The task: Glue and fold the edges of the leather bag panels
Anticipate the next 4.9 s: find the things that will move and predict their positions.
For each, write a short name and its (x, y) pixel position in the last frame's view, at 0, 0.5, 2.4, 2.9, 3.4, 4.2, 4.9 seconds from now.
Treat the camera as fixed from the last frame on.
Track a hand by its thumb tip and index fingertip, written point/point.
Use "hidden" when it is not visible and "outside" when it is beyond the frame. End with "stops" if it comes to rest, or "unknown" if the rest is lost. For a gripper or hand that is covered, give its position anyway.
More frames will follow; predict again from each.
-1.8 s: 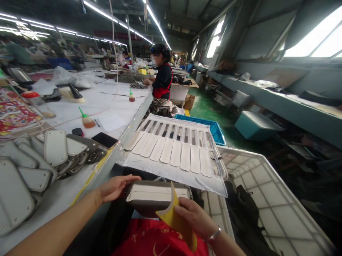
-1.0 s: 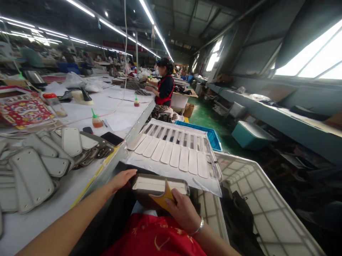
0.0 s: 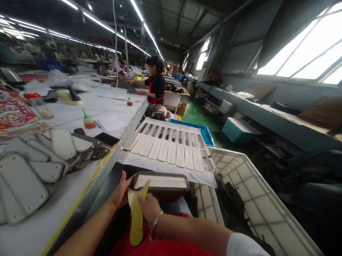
olive leather bag with white base: (160, 185) (161, 180) hidden (160, 181) (160, 180) (159, 181) (156, 179)
yellow plastic scraper: (137, 212) (132, 203) hidden (192, 194) (196, 199) (213, 183) (192, 168)

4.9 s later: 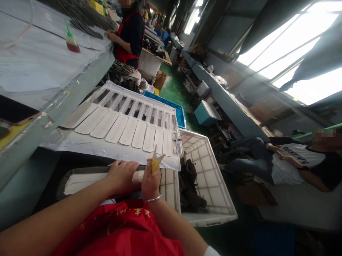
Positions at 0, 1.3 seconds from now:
yellow plastic scraper: (156, 163) (147, 158)

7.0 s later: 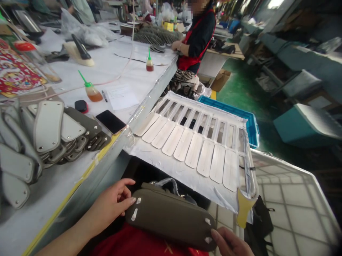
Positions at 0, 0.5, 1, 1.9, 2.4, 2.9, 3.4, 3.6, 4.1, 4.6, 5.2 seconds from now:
olive leather bag with white base: (163, 190) (164, 193) (169, 198) (176, 201) (175, 201) (172, 202) (174, 203) (172, 201) (163, 196) (156, 190) (153, 191)
olive leather panel with metal studs: (171, 219) (162, 219) (167, 218) (173, 221) (170, 222) (169, 221) (171, 224) (168, 221) (169, 221) (163, 215) (163, 218)

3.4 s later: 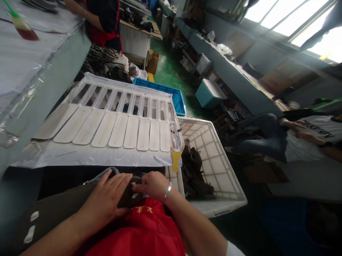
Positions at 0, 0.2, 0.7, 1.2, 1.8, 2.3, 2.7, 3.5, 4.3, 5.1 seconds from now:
olive leather bag with white base: (85, 185) (86, 184) (67, 185) (56, 185) (53, 188) (47, 190) (36, 192) (40, 190) (48, 185) (72, 189)
olive leather panel with metal studs: (83, 205) (82, 205) (79, 204) (69, 203) (70, 206) (68, 206) (67, 208) (66, 209) (61, 209) (73, 210)
right hand: (132, 189)/(145, 191) (133, 189)/(146, 186) (71, 234)/(80, 185) (70, 229)/(78, 184) (69, 230)/(78, 184) (47, 242)/(62, 190) (17, 252)/(36, 196) (16, 249)/(34, 196) outside/(21, 196) (130, 190)/(135, 184)

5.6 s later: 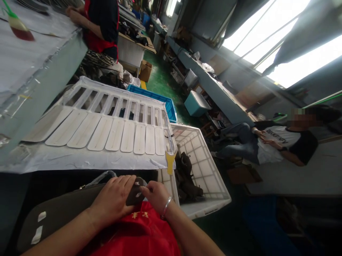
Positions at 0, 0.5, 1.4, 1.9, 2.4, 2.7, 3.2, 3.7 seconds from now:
olive leather bag with white base: (88, 187) (89, 184) (85, 185) (93, 186) (79, 184) (77, 179) (75, 178) (74, 180)
olive leather panel with metal studs: (85, 208) (87, 204) (84, 206) (93, 209) (85, 207) (82, 204) stops
left hand: (134, 199)/(137, 180) (134, 197)/(138, 179) (138, 199)/(137, 178) (42, 200)/(35, 210) (26, 222)/outside (29, 216)/(4, 234) (29, 210)/(8, 229) (28, 211)/(17, 215)
right hand: (141, 188)/(147, 194) (143, 191)/(147, 195) (140, 184)/(148, 189) (98, 227)/(108, 179) outside/(44, 196) outside/(45, 191) (26, 248)/(44, 201) outside/(45, 195)

